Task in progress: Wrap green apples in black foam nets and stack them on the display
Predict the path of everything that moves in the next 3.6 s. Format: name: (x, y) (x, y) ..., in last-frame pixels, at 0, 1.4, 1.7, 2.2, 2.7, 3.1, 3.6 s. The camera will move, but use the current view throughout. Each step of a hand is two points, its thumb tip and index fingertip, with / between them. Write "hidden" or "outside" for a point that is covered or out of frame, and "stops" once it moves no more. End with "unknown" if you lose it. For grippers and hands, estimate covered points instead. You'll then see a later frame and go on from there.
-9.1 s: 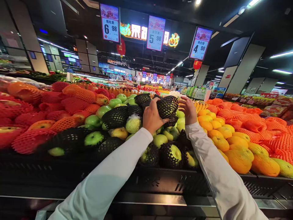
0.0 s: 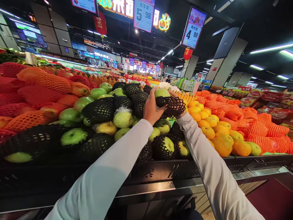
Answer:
green apple: (162, 96) (168, 102) (170, 106) (168, 101) (167, 101) (167, 101) (167, 99)
black foam net: (173, 106) (166, 100) (170, 103) (170, 100) (165, 97) (163, 99) (166, 100)
left hand: (165, 105)/(159, 89) (174, 110)/(163, 95) (175, 112)/(168, 98) (172, 108)/(169, 93) (155, 97)/(153, 96) (155, 91)/(156, 87) (171, 107)/(168, 90)

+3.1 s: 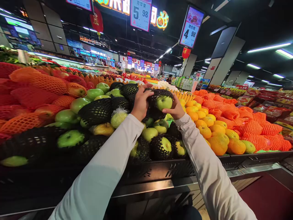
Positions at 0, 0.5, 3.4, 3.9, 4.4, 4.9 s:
green apple: (164, 102) (164, 100) (177, 97) hidden hidden hidden
black foam net: (161, 100) (164, 100) (176, 96) hidden hidden hidden
left hand: (152, 92)/(153, 88) (168, 108)/(165, 91) (164, 107)/(164, 91) (162, 106)/(161, 94) (161, 107)/(163, 102) (153, 101)/(156, 96)
right hand: (162, 112)/(167, 95) (169, 101)/(167, 95) (169, 99)/(175, 94) unknown

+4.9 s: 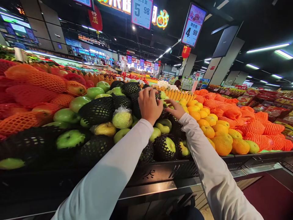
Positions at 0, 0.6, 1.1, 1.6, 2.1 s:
green apple: hidden hidden (179, 105) (172, 110) (172, 108)
black foam net: hidden hidden (179, 104) (172, 110) (172, 108)
right hand: (164, 109)/(163, 101) (155, 116)/(162, 105) (173, 108)/(184, 104) (169, 114)/(174, 104) (165, 111)/(175, 96)

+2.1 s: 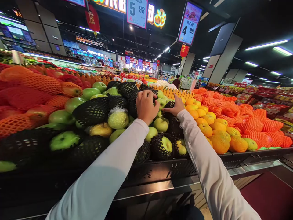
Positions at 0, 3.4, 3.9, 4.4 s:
left hand: (155, 101)/(157, 99) outside unknown

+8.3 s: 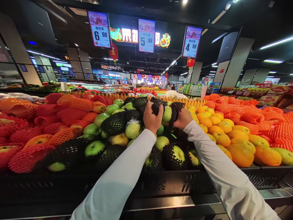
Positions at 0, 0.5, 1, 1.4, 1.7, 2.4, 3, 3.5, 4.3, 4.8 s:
bunch of black foam nets: (157, 108) (156, 111) (158, 112) (160, 113) (161, 113) (158, 117) (160, 120) (162, 119) (159, 112) (157, 112)
green apple: (167, 114) (169, 108) (172, 109) (170, 110) (170, 111) (164, 103) (169, 108) (174, 109) (178, 108) (179, 107)
black foam net: (176, 112) (184, 107) (182, 109) (180, 109) (180, 108) (172, 102) (169, 107) (170, 106) (175, 107) (175, 106)
left hand: (161, 105)/(155, 108) (170, 107)/(165, 102) (173, 109)/(167, 106) (175, 115)/(168, 107) (177, 118)/(168, 107) (154, 100)/(158, 102) (157, 102)/(159, 105) (165, 106)/(166, 109) (170, 111)/(165, 109) (167, 106)/(161, 105)
right hand: (167, 124)/(168, 110) (165, 118)/(170, 102) (163, 119)/(169, 100) (168, 117)/(169, 103) (171, 118)/(168, 103) (182, 101)/(177, 102) (180, 102)/(173, 105) unknown

